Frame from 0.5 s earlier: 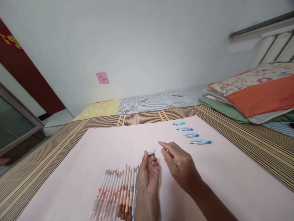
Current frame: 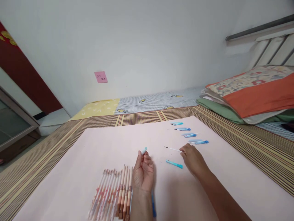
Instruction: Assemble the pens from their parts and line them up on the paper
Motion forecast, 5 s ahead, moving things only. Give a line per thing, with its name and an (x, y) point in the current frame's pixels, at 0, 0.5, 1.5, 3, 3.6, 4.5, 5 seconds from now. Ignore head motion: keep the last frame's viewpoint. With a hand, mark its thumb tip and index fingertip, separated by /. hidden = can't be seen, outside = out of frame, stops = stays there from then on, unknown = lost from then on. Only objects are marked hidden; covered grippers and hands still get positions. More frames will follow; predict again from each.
light blue pen grip section: (144, 151) (148, 152) (146, 152) (141, 152) (143, 158) (151, 173) (153, 174)
turquoise pen barrel: (175, 164) (175, 164) (175, 164) (172, 161) (173, 149) (159, 160) (157, 152)
white pen refill: (175, 149) (169, 144) (159, 149) (145, 147) (145, 155) (152, 183) (153, 185)
left hand: (141, 154)/(143, 152) (144, 154)/(144, 153) (145, 151)/(145, 150) (138, 155)/(140, 152) (143, 159)/(141, 154) (151, 155)/(151, 159) (154, 154)/(155, 158)
right hand: (184, 152)/(181, 155) (178, 143)/(178, 144) (169, 145)/(164, 145) (172, 161)/(171, 163) (171, 143)/(168, 146) (158, 160)/(158, 159) (156, 151)/(156, 150)

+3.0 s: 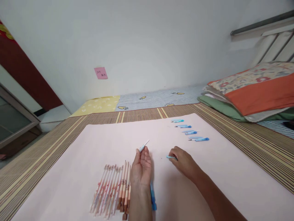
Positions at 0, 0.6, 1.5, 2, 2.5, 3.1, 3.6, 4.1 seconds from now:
light blue pen grip section: (142, 149) (144, 155) (151, 169) (154, 170) (143, 167) (144, 168) (148, 169) (151, 171)
turquoise pen barrel: (172, 158) (174, 146) (160, 156) (157, 149) (146, 146) (146, 146) (151, 147) (154, 148)
white pen refill: (146, 144) (146, 151) (153, 179) (154, 180) (145, 177) (146, 176) (150, 179) (153, 180)
left hand: (139, 151)/(140, 148) (144, 155)/(141, 151) (152, 151)/(152, 155) (154, 151)/(156, 154) (143, 150)/(146, 151) (143, 150)/(146, 151) (146, 150)/(151, 152) (150, 148)/(155, 152)
right hand: (172, 157)/(172, 160) (172, 140)/(169, 143) (159, 156)/(159, 155) (157, 147)/(156, 146) (165, 141)/(162, 140) (158, 147)/(155, 150) (159, 141)/(158, 141) (160, 141)/(157, 145)

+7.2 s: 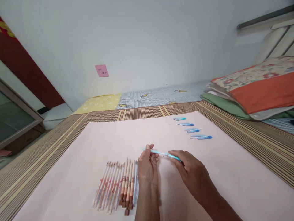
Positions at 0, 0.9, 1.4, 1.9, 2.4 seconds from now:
light blue pen grip section: (151, 150) (161, 150) (163, 152) (161, 153) (160, 150)
turquoise pen barrel: (174, 157) (172, 159) (179, 163) (173, 152) (175, 142)
left hand: (149, 143)/(153, 145) (166, 147)/(166, 145) (168, 149)/(169, 149) (159, 149)/(165, 150) (155, 149)/(159, 147)
right hand: (173, 158)/(169, 156) (172, 154)/(177, 165) (172, 160)/(176, 162) (165, 137)/(178, 148) (179, 141)/(175, 138)

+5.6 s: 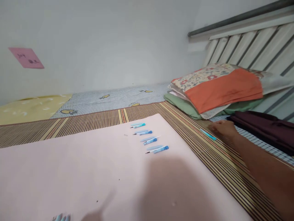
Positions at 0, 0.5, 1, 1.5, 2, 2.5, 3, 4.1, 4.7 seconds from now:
turquoise pen barrel: (209, 135) (194, 147) (161, 173) outside outside outside (107, 215) outside hidden
white pen refill: hidden hidden hidden (39, 220) (57, 211) (55, 209) (43, 207) (41, 217) outside

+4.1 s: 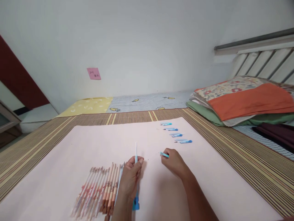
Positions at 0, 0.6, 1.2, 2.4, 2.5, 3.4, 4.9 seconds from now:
light blue pen grip section: (136, 160) (138, 159) (135, 159) (129, 160) (129, 161) (138, 159) (129, 160)
turquoise pen barrel: (165, 155) (149, 158) (147, 159) (142, 157) (142, 158) (154, 150) (152, 147)
white pen refill: (136, 149) (138, 148) (134, 149) (132, 148) (133, 149) (142, 151) (141, 153)
left hand: (143, 159)/(142, 160) (145, 157)/(144, 163) (142, 158)/(142, 163) (139, 158)/(138, 163) (138, 159)/(137, 164) (136, 156)/(141, 160) (136, 156)/(137, 153)
right hand: (165, 158)/(166, 160) (150, 161)/(150, 162) (147, 162)/(140, 160) (145, 159)/(138, 159) (144, 160)/(138, 160) (153, 151)/(152, 149) (151, 148)/(149, 147)

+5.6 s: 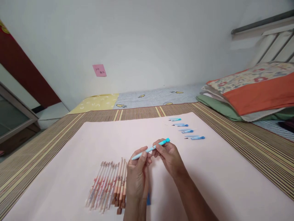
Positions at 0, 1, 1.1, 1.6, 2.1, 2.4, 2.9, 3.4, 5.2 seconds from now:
left hand: (147, 152)/(146, 148) (145, 152)/(149, 148) (144, 151)/(145, 149) (152, 157)/(148, 146) (148, 153)/(147, 152) (146, 152)/(143, 150) (144, 150)/(144, 152) (147, 151)/(146, 151) (134, 188)/(137, 199)
right hand: (156, 145)/(154, 147) (150, 144)/(154, 154) (149, 144)/(153, 154) (153, 142)/(156, 151) (153, 141)/(157, 151) (153, 141)/(155, 150) (151, 144)/(152, 154) (151, 144)/(147, 146) (198, 139)/(195, 136)

